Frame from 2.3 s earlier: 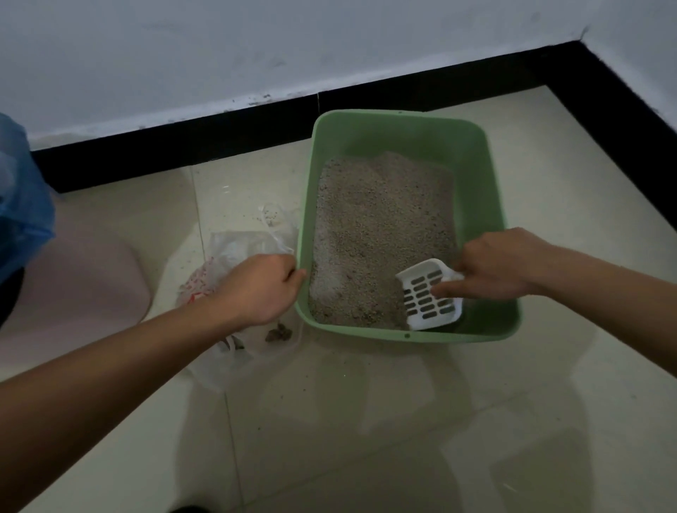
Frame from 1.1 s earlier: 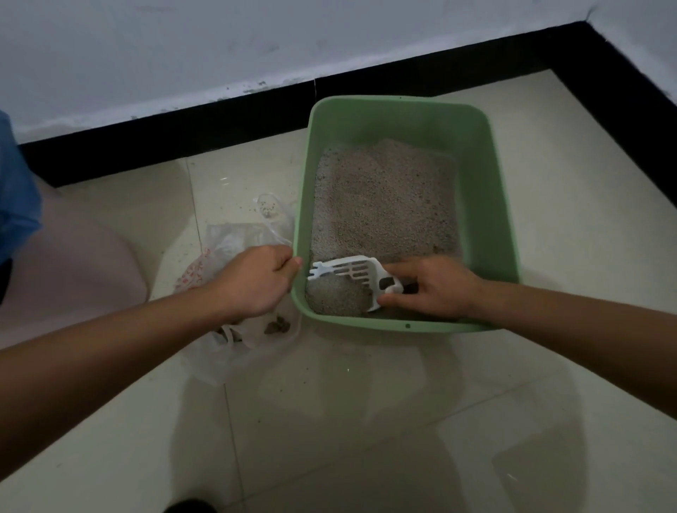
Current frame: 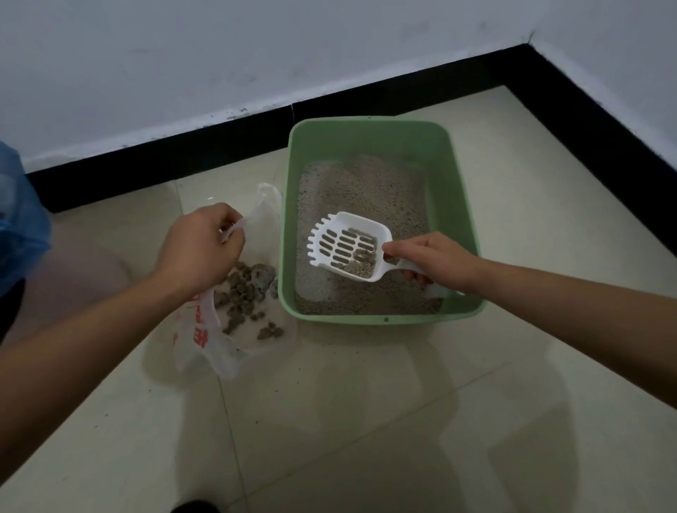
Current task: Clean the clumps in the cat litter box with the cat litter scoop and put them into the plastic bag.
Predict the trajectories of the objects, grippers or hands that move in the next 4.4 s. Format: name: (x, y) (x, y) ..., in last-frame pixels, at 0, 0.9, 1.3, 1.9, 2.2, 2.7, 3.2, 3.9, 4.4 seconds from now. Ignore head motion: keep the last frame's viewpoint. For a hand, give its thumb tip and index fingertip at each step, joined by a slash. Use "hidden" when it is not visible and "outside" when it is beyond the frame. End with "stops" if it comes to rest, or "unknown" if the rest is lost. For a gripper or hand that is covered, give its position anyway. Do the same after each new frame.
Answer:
white slotted litter scoop: (352, 248) (315, 238) (254, 238) (322, 194) (403, 190) (415, 179) (360, 170) (417, 193) (357, 188)
green litter box: (379, 220) (379, 220) (379, 220) (379, 220) (378, 221) (399, 228) (424, 237) (432, 238) (431, 236)
translucent plastic bag with red print: (233, 291) (228, 285) (229, 281) (220, 281) (250, 266) stops
left hand: (240, 222)/(241, 217) (218, 196)/(217, 205) (201, 187)/(206, 195) (198, 172)/(199, 180) (290, 169)/(271, 173) (302, 189)/(295, 196) (333, 195)/(328, 208) stops
right hand: (385, 243)/(382, 265) (336, 235)/(344, 262) (263, 264)/(283, 222) (343, 203)/(352, 196) (408, 199)/(438, 191) (417, 175)/(451, 199) (403, 175)/(401, 162) (468, 192)/(444, 167) (403, 191)/(390, 185)

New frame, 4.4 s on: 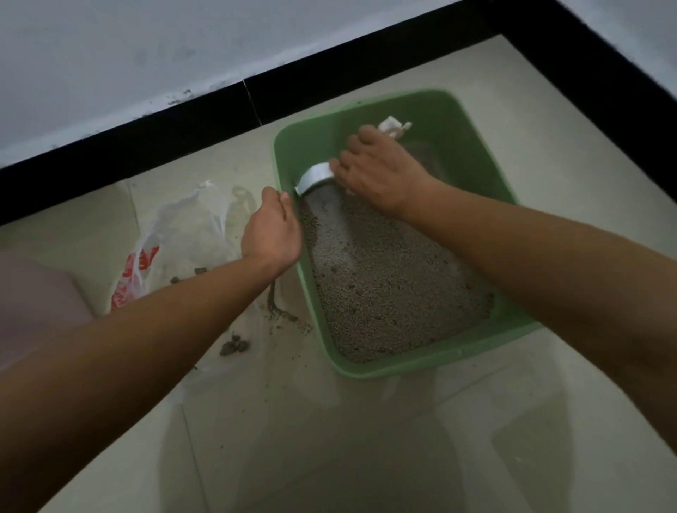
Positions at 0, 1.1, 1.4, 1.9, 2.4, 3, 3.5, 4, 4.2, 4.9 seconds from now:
white slotted litter scoop: (319, 178) (483, 264) (471, 287) (407, 299) (400, 256) (398, 234) (401, 218) (397, 240) (396, 238) (366, 221)
left hand: (285, 191)/(283, 209) (289, 214)/(288, 234) (291, 215)/(293, 236) (283, 213)/(285, 236) (285, 212)/(285, 234) (286, 212)/(284, 234) (288, 213)/(285, 235) (290, 212)/(286, 235) (290, 212)/(285, 235) (254, 177)/(239, 163)
right hand: (373, 178)/(358, 171) (490, 259)/(512, 241) (478, 269)/(510, 266) (406, 312)/(426, 313) (433, 263)/(453, 278) (438, 245)/(461, 262) (445, 235)/(464, 256) (435, 244)/(451, 262) (433, 250)/(442, 258) (410, 228)/(415, 228)

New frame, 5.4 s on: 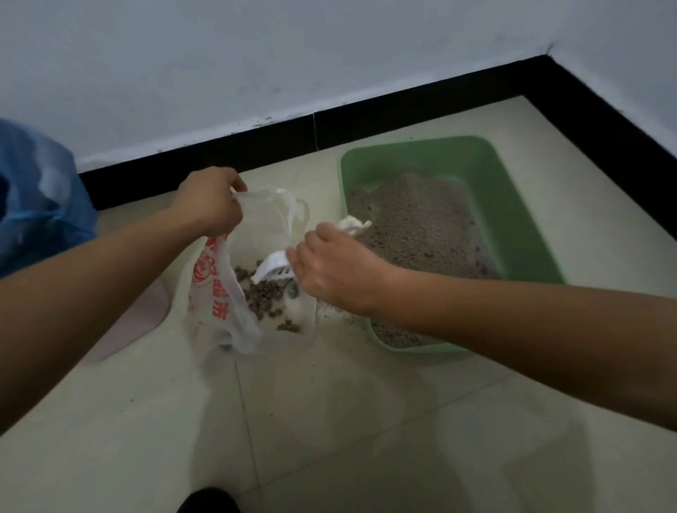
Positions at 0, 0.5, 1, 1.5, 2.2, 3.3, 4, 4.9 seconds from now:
white slotted litter scoop: (277, 267) (376, 216) (487, 287) (467, 302) (416, 312) (437, 254) (437, 256) (327, 249)
left hand: (233, 203)/(242, 188) (264, 199)/(260, 165) (370, 268)/(346, 293) (371, 275)/(354, 292) (370, 273)/(357, 293) (369, 272)/(358, 292) (368, 273)/(357, 293) (252, 216)/(243, 179)
right hand: (316, 272)/(307, 260) (403, 222)/(405, 216) (506, 277)/(501, 265) (480, 294)/(492, 295) (438, 310)/(432, 309) (468, 261)/(461, 249) (470, 264)/(463, 250) (345, 252)/(358, 232)

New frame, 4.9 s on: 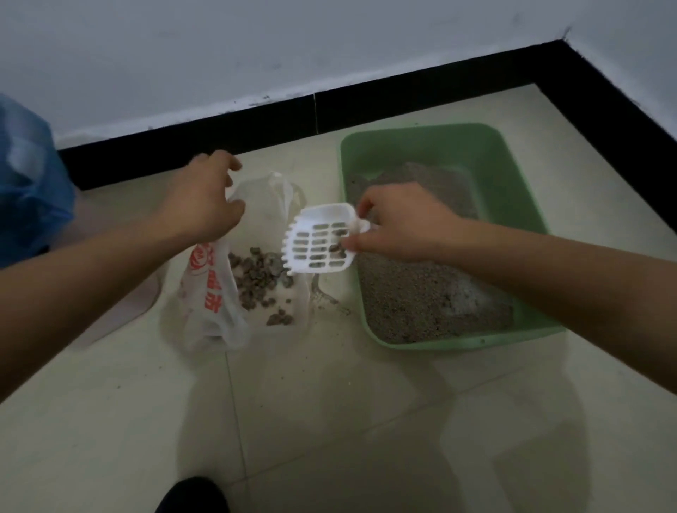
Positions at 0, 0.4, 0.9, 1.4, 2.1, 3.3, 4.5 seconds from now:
white slotted litter scoop: (323, 238) (277, 239) (433, 185) (503, 229) (490, 291) (418, 305) (454, 273)
translucent plastic bag with red print: (245, 267) (238, 265) (261, 253) stops
left hand: (245, 200)/(236, 161) (222, 187)/(228, 170) (294, 202)/(287, 171) (366, 256)/(341, 256) (364, 258)/(343, 261) (360, 248)/(344, 263) (361, 249)/(345, 263)
right hand: (342, 242)/(356, 221) (299, 227)/(292, 219) (460, 185)/(467, 166) (523, 221)/(540, 223) (500, 272)/(493, 265) (447, 307)/(433, 292) (484, 269)/(470, 249)

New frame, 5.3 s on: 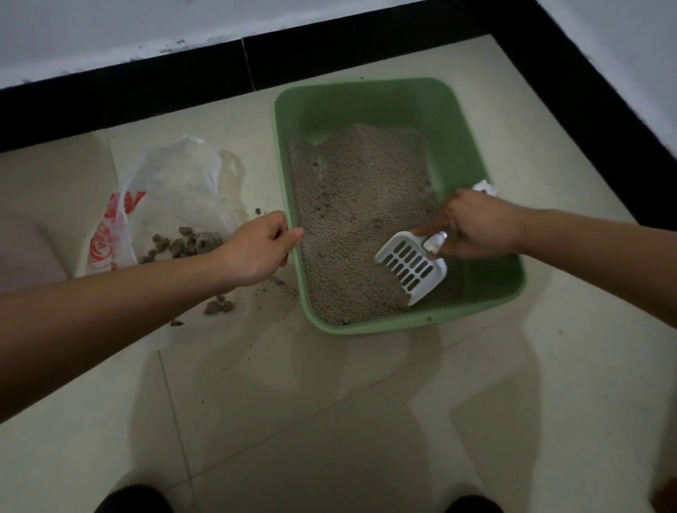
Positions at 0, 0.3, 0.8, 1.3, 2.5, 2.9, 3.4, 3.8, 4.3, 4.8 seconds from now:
white slotted litter scoop: (414, 265) (373, 282) (354, 287) (352, 290) (356, 288) (359, 278) (399, 245) (425, 273) (374, 286) (363, 283)
right hand: (425, 248)/(412, 233) (385, 284)/(374, 261) (378, 285)/(365, 259) (386, 292)/(374, 277) (389, 286)/(376, 262) (393, 280)/(381, 255) (434, 243)/(423, 217) (442, 256)/(427, 237) (388, 285)/(379, 271) (392, 286)/(379, 270)

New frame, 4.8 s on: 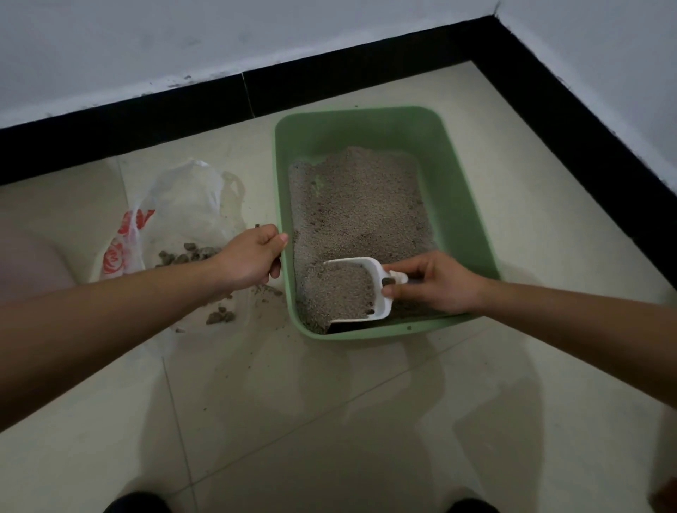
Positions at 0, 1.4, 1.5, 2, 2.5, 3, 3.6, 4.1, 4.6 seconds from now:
white slotted litter scoop: (355, 290) (341, 294) (340, 284) (219, 245) (163, 236) (261, 174) (446, 159) (419, 87) (466, 189)
green litter box: (382, 222) (381, 223) (379, 222) (379, 222) (379, 222) (379, 222) (384, 226) (351, 153) (350, 150)
translucent plastic bag with red print: (176, 246) (176, 246) (176, 246) (166, 263) (157, 264) (164, 265) (195, 249) stops
left hand: (287, 233)/(276, 254) (284, 232)/(276, 255) (276, 215)/(265, 243) (139, 207)/(122, 179) (120, 200)/(105, 182) (139, 198)/(122, 175) (291, 222)/(275, 238) (254, 171)/(255, 181) (259, 157)/(241, 160)
right hand: (382, 291)/(370, 277) (372, 293)/(362, 274) (375, 286)/(364, 267) (244, 228)/(248, 229) (208, 239)/(185, 218) (287, 188)/(297, 190) (455, 174)/(465, 194) (431, 100)/(429, 127) (455, 207)/(466, 219)

